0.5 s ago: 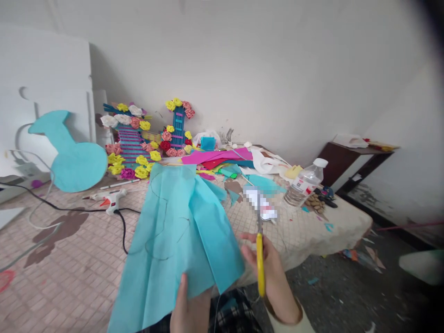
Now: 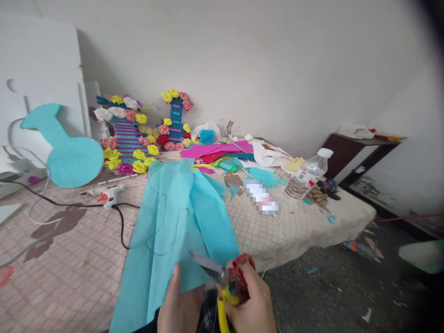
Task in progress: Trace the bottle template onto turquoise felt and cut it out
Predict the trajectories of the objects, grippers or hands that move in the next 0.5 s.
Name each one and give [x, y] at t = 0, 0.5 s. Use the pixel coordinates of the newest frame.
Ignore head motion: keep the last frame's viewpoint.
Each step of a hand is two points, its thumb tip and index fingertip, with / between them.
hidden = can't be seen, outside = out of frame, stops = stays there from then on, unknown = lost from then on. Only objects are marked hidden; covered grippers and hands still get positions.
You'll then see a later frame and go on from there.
scissors with red and yellow handles: [225, 277] [270, 241]
left hand: [201, 275]/[209, 260] [206, 295]/[206, 272]
right hand: [221, 290]/[224, 271] [249, 243]/[257, 247]

